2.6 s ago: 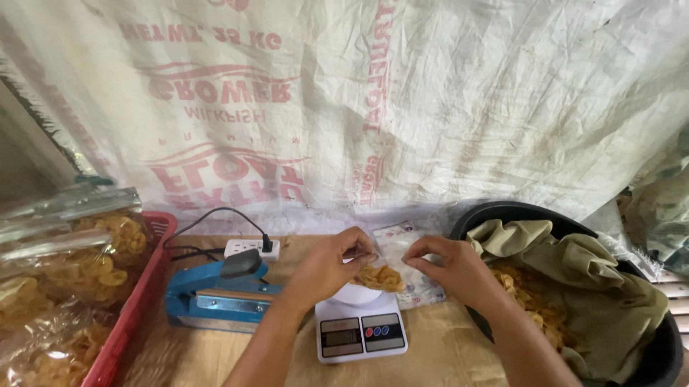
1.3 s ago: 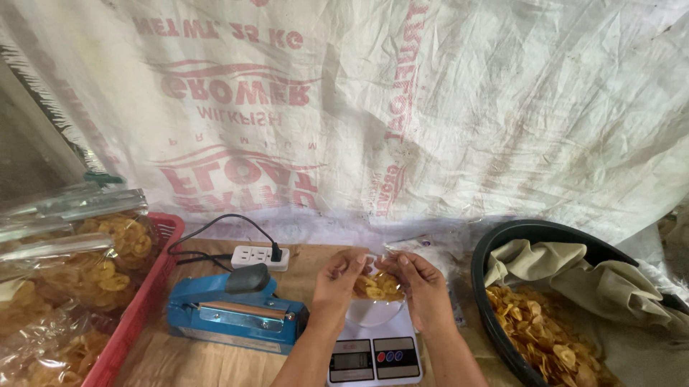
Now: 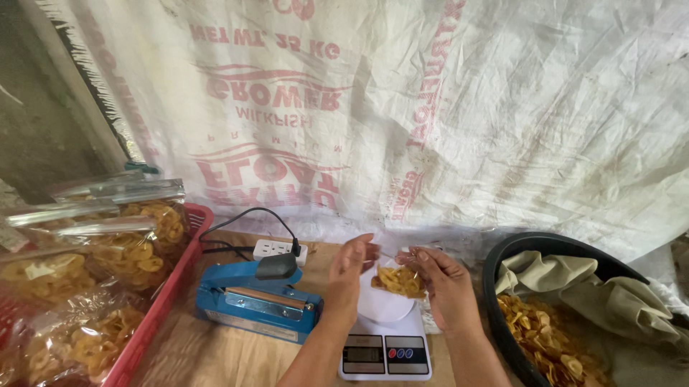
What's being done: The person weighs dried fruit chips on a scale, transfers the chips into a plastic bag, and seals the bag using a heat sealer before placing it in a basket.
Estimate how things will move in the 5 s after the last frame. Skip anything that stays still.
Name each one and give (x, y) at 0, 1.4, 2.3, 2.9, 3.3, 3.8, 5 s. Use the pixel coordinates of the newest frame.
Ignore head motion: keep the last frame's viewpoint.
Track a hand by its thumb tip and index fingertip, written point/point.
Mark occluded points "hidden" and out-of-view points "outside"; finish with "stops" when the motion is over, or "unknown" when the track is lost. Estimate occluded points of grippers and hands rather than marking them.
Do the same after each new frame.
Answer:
small clear bag of chips: (398, 278) (249, 318) (251, 315) (253, 318) stops
left hand: (363, 247)/(371, 243) (251, 324)/(251, 307) (258, 309)/(243, 298) (258, 311)/(242, 299) (258, 311)/(241, 298) (259, 312)/(240, 300) (266, 308)/(254, 302)
right hand: (423, 256)/(414, 252) (274, 322)/(246, 313) (287, 302)/(272, 282) (301, 255)/(288, 232) (284, 302)/(275, 272) (288, 306)/(275, 281) (301, 294)/(282, 283)

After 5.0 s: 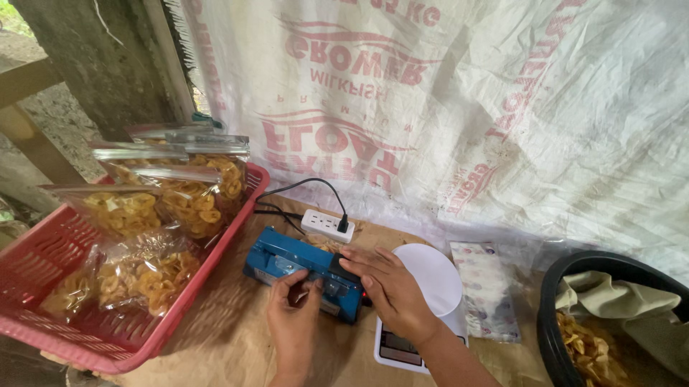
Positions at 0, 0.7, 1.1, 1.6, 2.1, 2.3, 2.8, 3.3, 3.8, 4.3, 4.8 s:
small clear bag of chips: (308, 291) (307, 291) (312, 284) (307, 291) (307, 294) (309, 296) (313, 291) (315, 293) (314, 287) (384, 288) (431, 295)
blue heat sealer lever with black grip: (312, 257) (310, 260) (306, 259) (300, 266) (300, 272) (300, 268) (306, 263) (307, 267) (302, 274) (416, 249) (416, 249)
left hand: (318, 282)/(306, 274) (319, 286)/(302, 275) (319, 278)/(302, 267) (318, 284)/(301, 276) (317, 286)/(295, 277) (298, 284)/(295, 283) (309, 277)/(313, 287) (311, 278)/(314, 289) (309, 279)/(311, 288) (386, 262)/(386, 276) (427, 265)/(416, 246)
right hand: (364, 276)/(343, 262) (355, 287)/(341, 262) (343, 269)/(329, 247) (344, 285)/(330, 261) (347, 293)/(335, 270) (350, 291)/(339, 268) (351, 288)/(339, 267) (351, 289)/(339, 268) (343, 278)/(332, 255) (406, 302)/(408, 253) (442, 291)/(427, 275)

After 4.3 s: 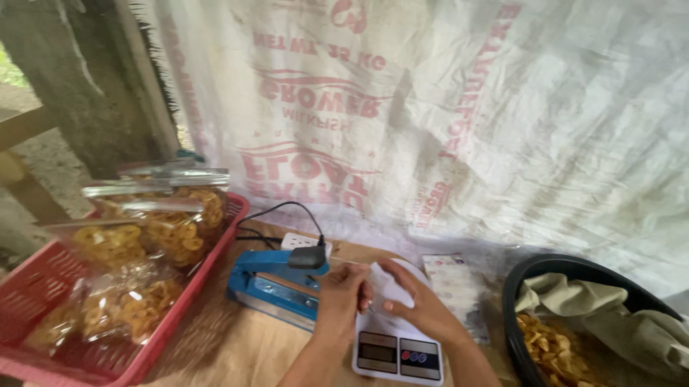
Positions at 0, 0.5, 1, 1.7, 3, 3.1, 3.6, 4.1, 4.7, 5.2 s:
small clear bag of chips: (363, 290) (408, 298) (435, 299) (225, 240) hidden hidden hidden hidden hidden hidden
small clear plastic bag: hidden hidden hidden hidden hidden hidden (466, 287) (451, 308) (459, 288) (467, 282)
left hand: (364, 267)/(365, 280) (401, 270)/(392, 253) (435, 282)/(439, 274) (206, 229)/(205, 224) (431, 260)/(438, 245) (430, 260)/(437, 245) (429, 269)/(445, 251) (445, 297)/(443, 299) (439, 265)/(437, 268) (434, 265)/(436, 270)
right hand: (383, 303)/(385, 259) (417, 294)/(405, 281) (442, 290)/(431, 279) (492, 298)/(459, 281) (462, 294)/(465, 287) (461, 295)/(463, 288) (469, 288)/(469, 286) (463, 302)/(454, 307) (479, 284)/(478, 272) (482, 281)/(482, 276)

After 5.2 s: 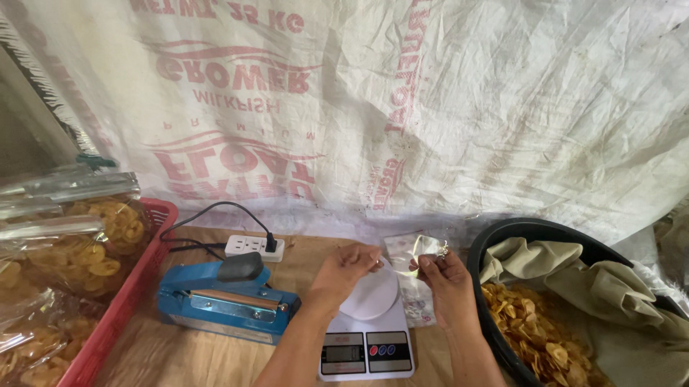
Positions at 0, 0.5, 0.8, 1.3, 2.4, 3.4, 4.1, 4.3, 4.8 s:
small clear plastic bag: (409, 263) (394, 279) (400, 272) (406, 277) (426, 273) (423, 280) (429, 292) (426, 289) (422, 288)
handful of dried fruit chips: hidden hidden hidden hidden hidden (525, 301) (444, 268) (436, 266) (441, 253)
left hand: (373, 253)/(377, 257) (394, 272)/(383, 274) (382, 260)/(377, 259) (395, 273)/(406, 261) (409, 270)/(422, 258) (407, 275)/(420, 266) (418, 281)/(422, 268) (417, 278)/(420, 260) (419, 279)/(421, 259)
right hand: (424, 258)/(424, 253) (397, 268)/(408, 260) (414, 269)/(421, 262) (415, 254)/(417, 247) (507, 317)/(507, 285) (523, 312)/(514, 293) (447, 280)/(428, 251) (437, 278)/(419, 251) (426, 267)/(419, 237)

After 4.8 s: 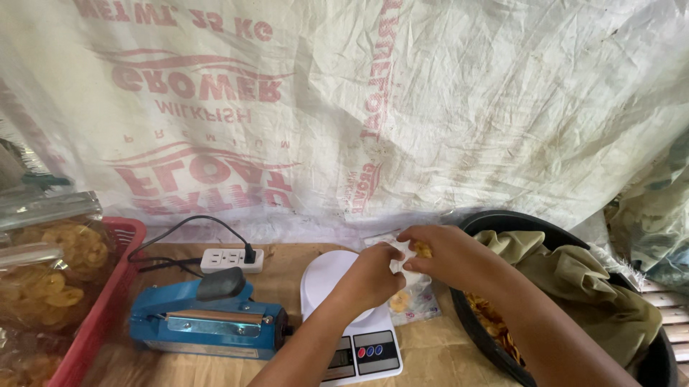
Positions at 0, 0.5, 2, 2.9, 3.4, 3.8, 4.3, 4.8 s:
small clear plastic bag: (405, 286) (402, 280) (405, 274) (405, 285) (403, 273) stops
handful of dried fruit chips: (421, 250) (396, 296) hidden hidden hidden hidden hidden hidden
pinch of dried fruit chips: hidden hidden (482, 254) (410, 257) hidden hidden hidden hidden
handful of dried fruit chips: hidden hidden hidden hidden hidden hidden (514, 285) (450, 251)
left hand: (401, 277)/(401, 257) (399, 273)/(399, 251) (400, 267)/(402, 242) (402, 272)/(406, 249) (396, 263)/(401, 235) (396, 262)/(399, 235) (397, 263)/(400, 235) (402, 269)/(404, 243)
right hand: (407, 266)/(399, 236) (419, 247)/(414, 235) (484, 262)/(477, 249) (418, 252)/(411, 245) (475, 254)/(472, 253) (495, 322)/(480, 303) (515, 287)/(513, 286) (450, 248)/(444, 246)

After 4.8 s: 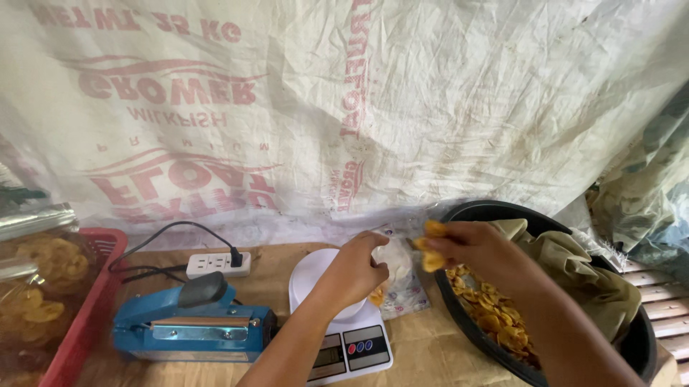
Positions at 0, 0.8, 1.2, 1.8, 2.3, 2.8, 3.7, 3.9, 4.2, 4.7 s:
small clear plastic bag: (389, 274) (357, 264) (359, 260) (361, 269) (367, 267) (372, 265) (388, 304) (371, 289) (365, 283) (368, 280)
handful of dried fruit chips: (432, 246) (357, 245) (362, 241) (363, 252) (372, 256) (378, 252) hidden hidden hidden hidden
single dried fruit chip: hidden (374, 354) (383, 366) (392, 336) (391, 287) (391, 233) hidden hidden hidden hidden
left hand: (385, 267)/(386, 241) (357, 253)/(357, 225) (359, 252)/(363, 224) (363, 262)/(368, 232) (364, 262)/(370, 234) (369, 261)/(375, 231) (373, 291)/(395, 263) (363, 286)/(389, 261) (361, 277)/(386, 262) (344, 255)/(361, 260)
right hand: (431, 243)/(426, 242) (398, 294)/(389, 280) (388, 366)/(383, 345) (399, 340)/(401, 331) (383, 241)/(385, 231) (397, 236)/(404, 236) (398, 243)/(375, 255) (438, 247)/(423, 233) (425, 277)/(407, 260) (388, 285)/(386, 279)

